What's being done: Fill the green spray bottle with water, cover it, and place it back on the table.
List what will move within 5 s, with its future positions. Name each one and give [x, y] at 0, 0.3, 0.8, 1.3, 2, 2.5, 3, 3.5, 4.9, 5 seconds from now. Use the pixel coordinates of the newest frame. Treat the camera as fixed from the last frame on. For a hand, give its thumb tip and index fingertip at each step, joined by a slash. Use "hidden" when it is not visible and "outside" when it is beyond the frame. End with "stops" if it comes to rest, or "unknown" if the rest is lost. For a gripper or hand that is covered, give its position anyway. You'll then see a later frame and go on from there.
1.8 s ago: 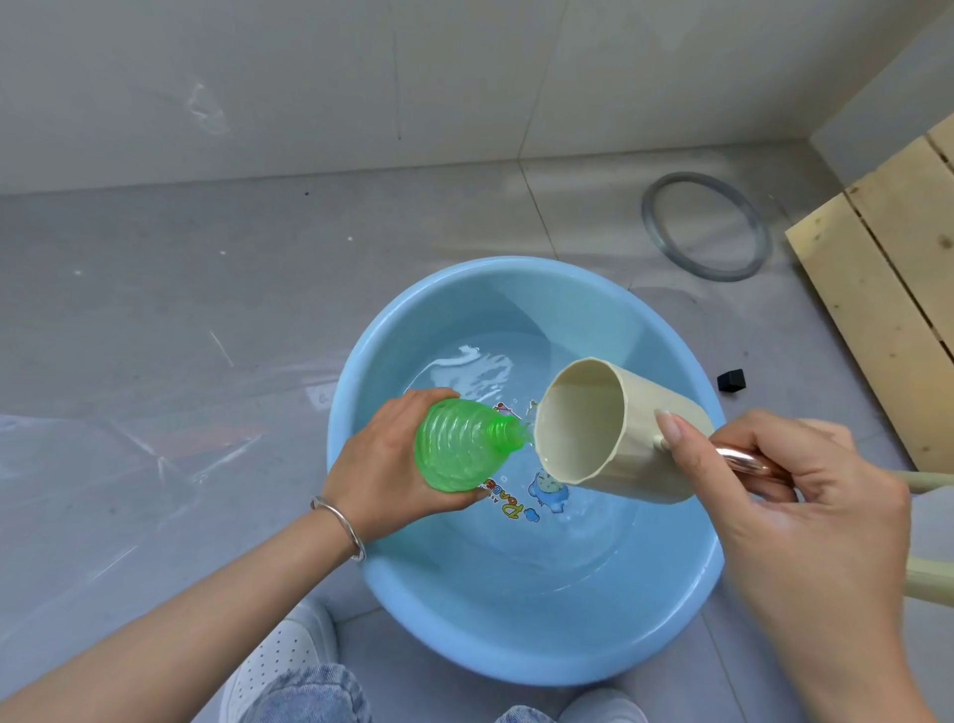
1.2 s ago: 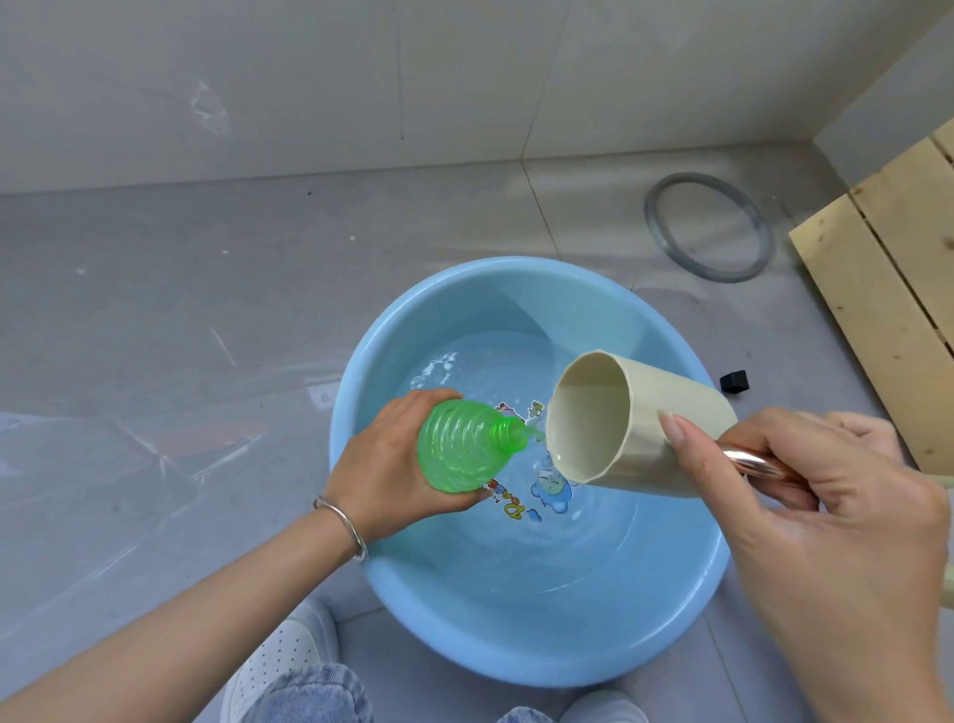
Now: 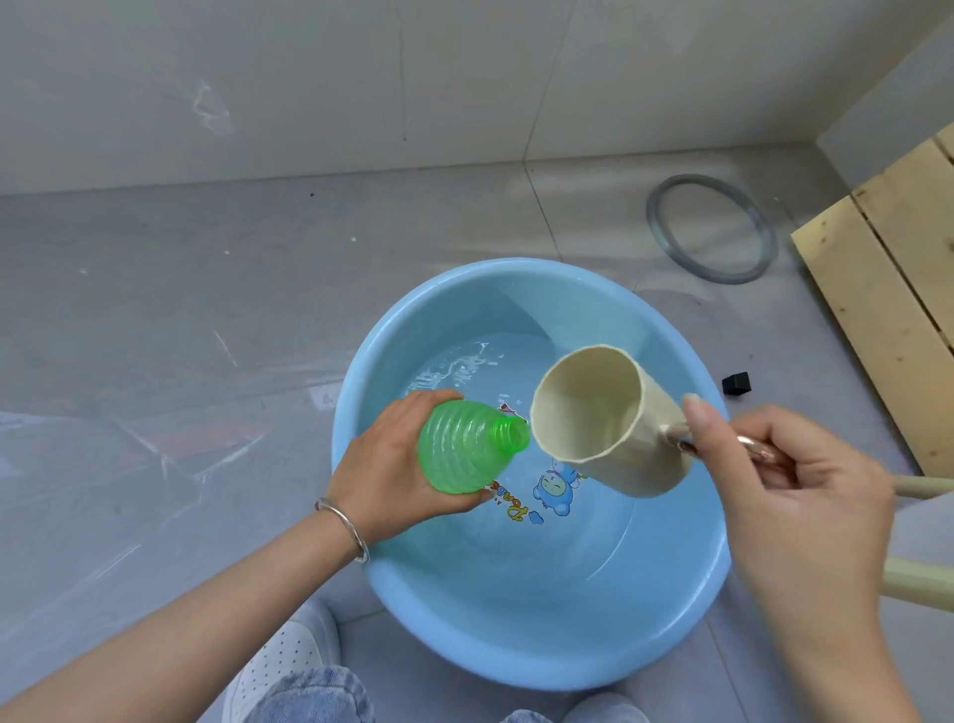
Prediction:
green ribbed spray bottle: [465, 446] [462, 441] [461, 440] [459, 396] hidden hidden hidden hidden hidden hidden
cream mug with metal ring handle: [611, 422] [637, 434] [648, 424] [669, 478] hidden outside hidden hidden hidden hidden
left hand: [495, 496]/[467, 400] [495, 489]/[462, 395] [499, 488]/[466, 394] [521, 470]/[468, 353] unknown
right hand: [689, 403]/[705, 470] [656, 438]/[674, 481] [621, 462]/[652, 505] [742, 461]/[780, 549] unknown

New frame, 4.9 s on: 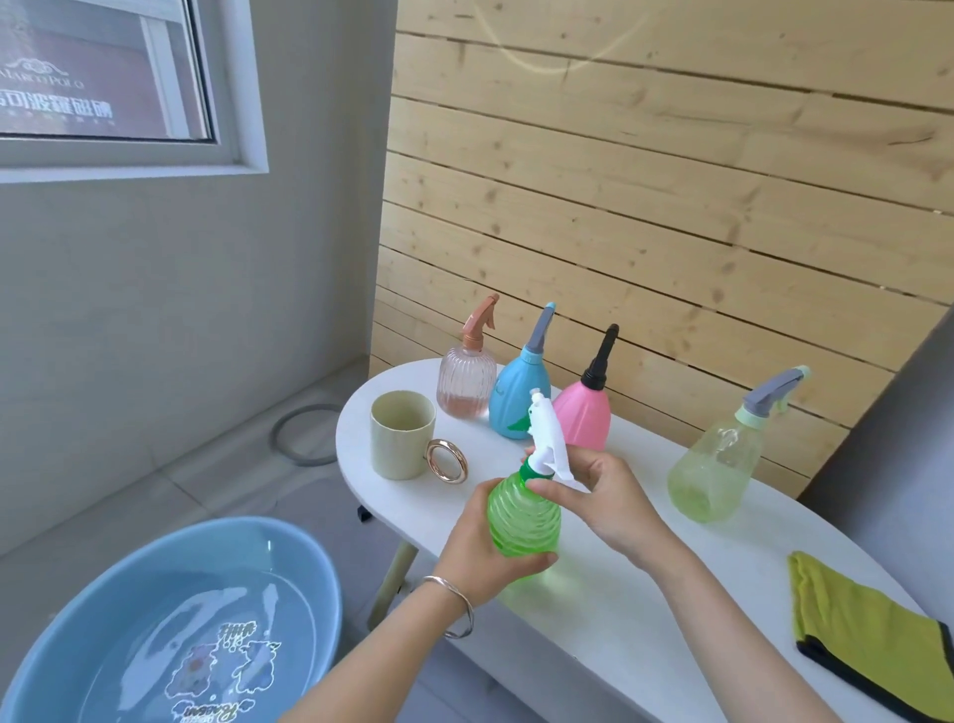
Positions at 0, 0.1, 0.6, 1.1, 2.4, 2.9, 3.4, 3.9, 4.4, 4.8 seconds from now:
green ribbed spray bottle: [523, 520] [524, 520] [524, 518] [531, 523] [584, 548] [594, 554] [594, 553] [604, 549] [622, 559] [638, 561]
white and green spray head: [547, 441] [547, 444] [548, 441] [555, 444] [620, 459] [631, 460] [623, 463] [641, 477] [669, 481] [688, 483]
left hand: [557, 559]/[515, 486] [558, 557]/[516, 487] [560, 559]/[516, 493] [557, 561]/[515, 483] [608, 586]/[567, 503] [625, 513]/[611, 483] [617, 511]/[610, 482] [638, 603]/[587, 502] [635, 609]/[583, 535] [663, 603]/[610, 526]
right hand: [529, 486]/[526, 456] [521, 483]/[530, 458] [516, 473]/[523, 449] [519, 473]/[534, 452] [587, 484]/[598, 469] [613, 490]/[619, 468] [602, 488]/[601, 472] [600, 493]/[616, 486] [638, 503]/[643, 484] [659, 507]/[658, 487]

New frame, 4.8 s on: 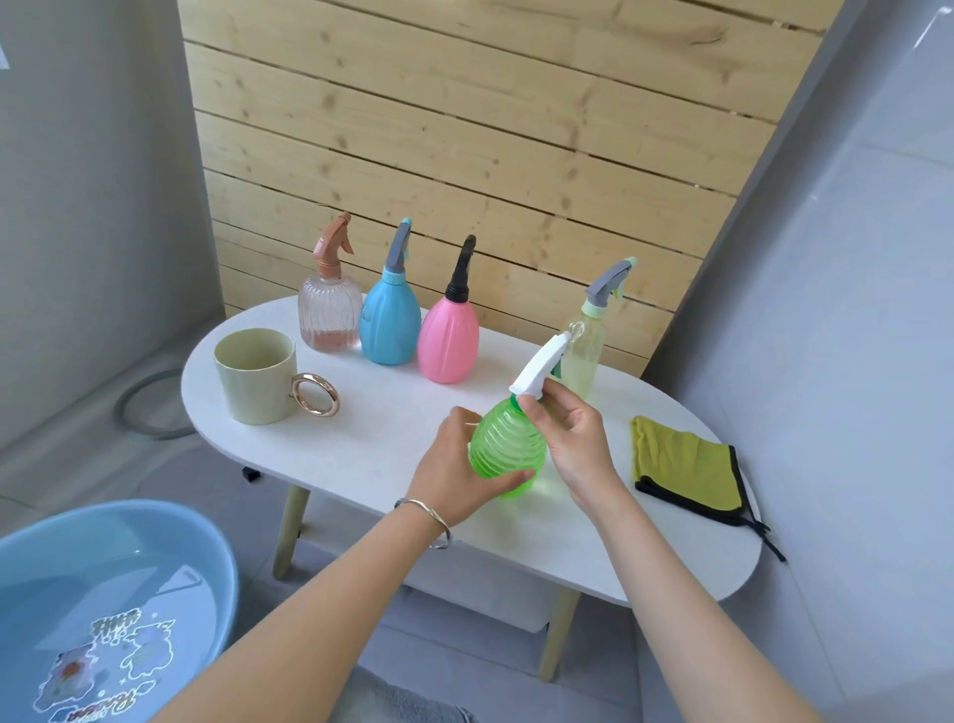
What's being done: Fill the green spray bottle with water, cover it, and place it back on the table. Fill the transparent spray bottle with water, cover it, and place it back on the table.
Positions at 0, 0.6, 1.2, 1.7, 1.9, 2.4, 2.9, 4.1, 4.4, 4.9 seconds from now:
green ribbed spray bottle: [507, 446] [520, 452] [526, 448] [526, 455] [529, 453] [522, 458] [522, 455] [505, 352] stops
white and green spray head: [540, 368] [544, 373] [550, 377] [562, 378] [562, 380] [545, 381] [545, 377] [525, 287] stops
left hand: [530, 476]/[483, 422] [543, 487]/[504, 407] [559, 488]/[502, 430] [541, 488]/[509, 410] [545, 488]/[515, 434] [546, 503]/[504, 418] [551, 492]/[511, 432] [435, 393]/[429, 353] [449, 395]/[436, 353] [509, 391]/[493, 350]
right hand: [519, 395]/[519, 378] [527, 404]/[521, 386] [520, 401]/[526, 386] [532, 400]/[538, 387] [529, 401]/[534, 387] [528, 416]/[511, 400] [518, 405]/[521, 389] [506, 309]/[513, 304] [508, 315]/[516, 302] [580, 310]/[610, 310]

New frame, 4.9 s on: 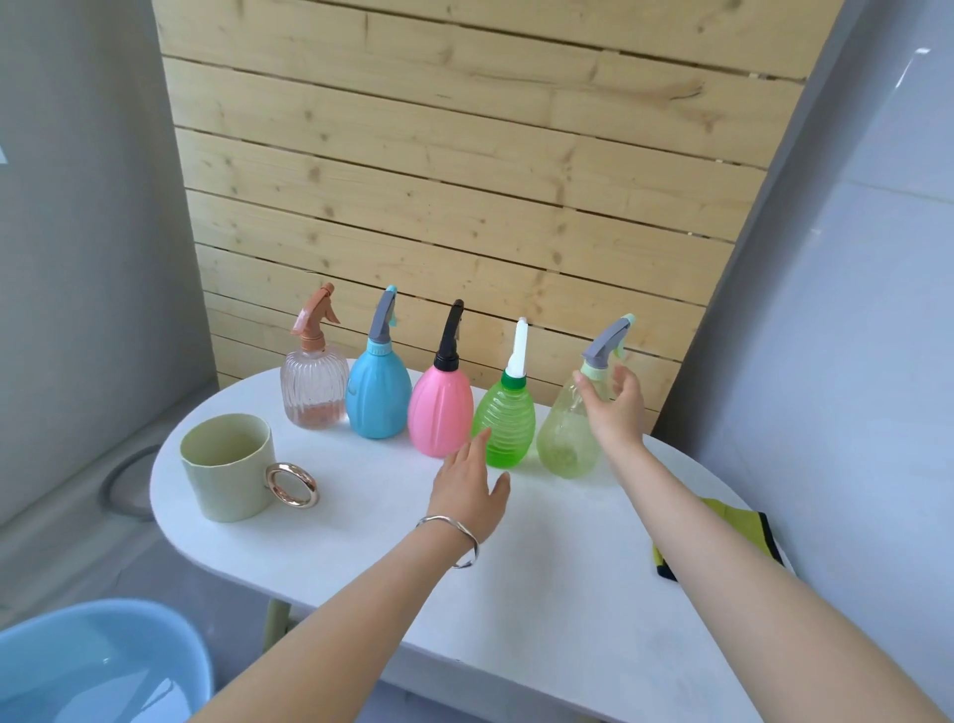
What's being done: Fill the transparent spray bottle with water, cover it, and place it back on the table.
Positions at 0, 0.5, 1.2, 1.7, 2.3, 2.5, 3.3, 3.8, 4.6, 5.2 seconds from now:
cream mug with metal ring handle: [230, 467] [230, 467] [230, 467] [230, 467] [230, 467] [230, 467] [230, 467] [230, 467] outside [71, 703]
transparent pale green spray bottle: [574, 426] [558, 454] [412, 525] [347, 538] [347, 573] [323, 604] [291, 584] [234, 588] outside outside
gray and mint spray head: [607, 344] [615, 361] [496, 362] [460, 348] [435, 339] [561, 277] [388, 502] [372, 520] hidden hidden
left hand: [504, 467]/[484, 420] [588, 492]/[517, 402] [461, 524]/[426, 424] [385, 473]/[373, 424] [417, 518]/[385, 454] [390, 567]/[353, 503] [340, 549]/[307, 509] [290, 558]/[246, 508] outside outside
right hand: [577, 372]/[609, 368] [576, 374]/[572, 398] [450, 391]/[433, 392] [386, 364]/[379, 369] [379, 374]/[383, 370] [495, 290]/[511, 289] [391, 517]/[410, 492] [353, 477]/[363, 463] [29, 575]/[38, 615] [63, 703]/[75, 712]

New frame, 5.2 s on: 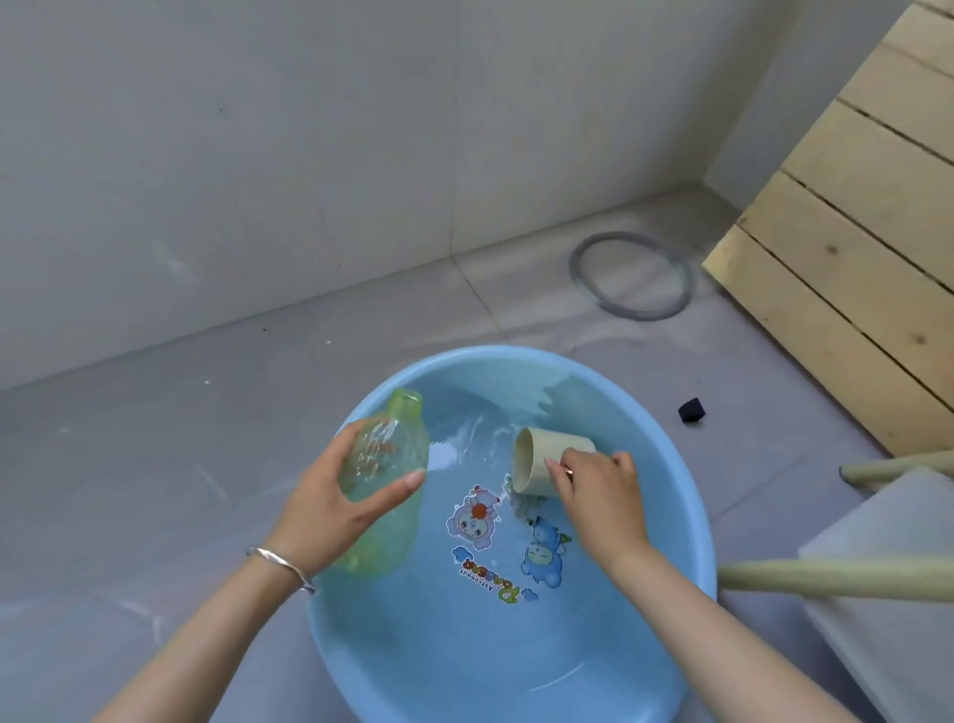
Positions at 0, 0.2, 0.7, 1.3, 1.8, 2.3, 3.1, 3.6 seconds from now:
cream mug with metal ring handle: [549, 462] [518, 466] [414, 543] [485, 564] [587, 534] stops
transparent pale green spray bottle: [383, 484] [371, 496] [309, 488] [365, 484] [455, 520] [465, 532] [462, 540] [460, 541]
left hand: [428, 474]/[400, 427] [420, 481]/[393, 435] [337, 458]/[326, 423] [403, 478]/[379, 432] [485, 567]/[463, 477] [492, 580]/[472, 489] [490, 586]/[471, 500] [490, 600]/[469, 501]
right hand: [552, 461]/[569, 487] [518, 511]/[526, 518] [406, 581]/[425, 609] [563, 533]/[593, 587] [689, 494]/[693, 552] [672, 479]/[735, 561] [654, 470]/[716, 537] [650, 467]/[727, 550]

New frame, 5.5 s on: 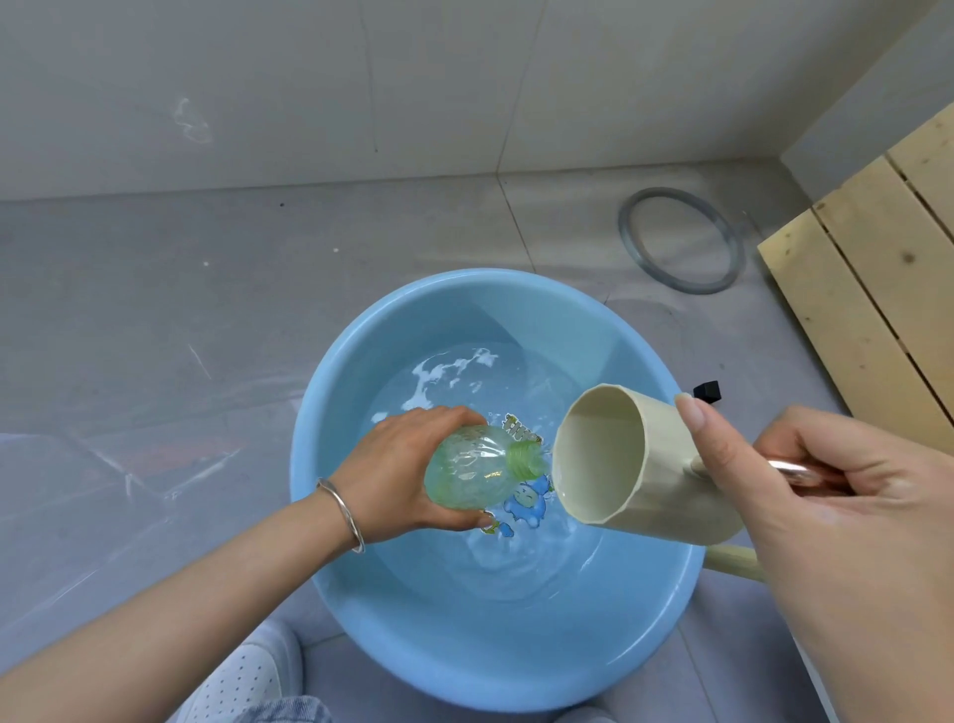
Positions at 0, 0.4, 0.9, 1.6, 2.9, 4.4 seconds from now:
cream mug with metal ring handle: hidden hidden hidden [600, 429] [417, 509] [594, 465]
transparent pale green spray bottle: [477, 467] [478, 469] [476, 472] [459, 460] [389, 382] [452, 455]
left hand: [496, 521]/[487, 432] [498, 522]/[487, 436] [497, 525]/[487, 438] [490, 517]/[475, 424] [442, 412]/[411, 341] [481, 512]/[471, 414]

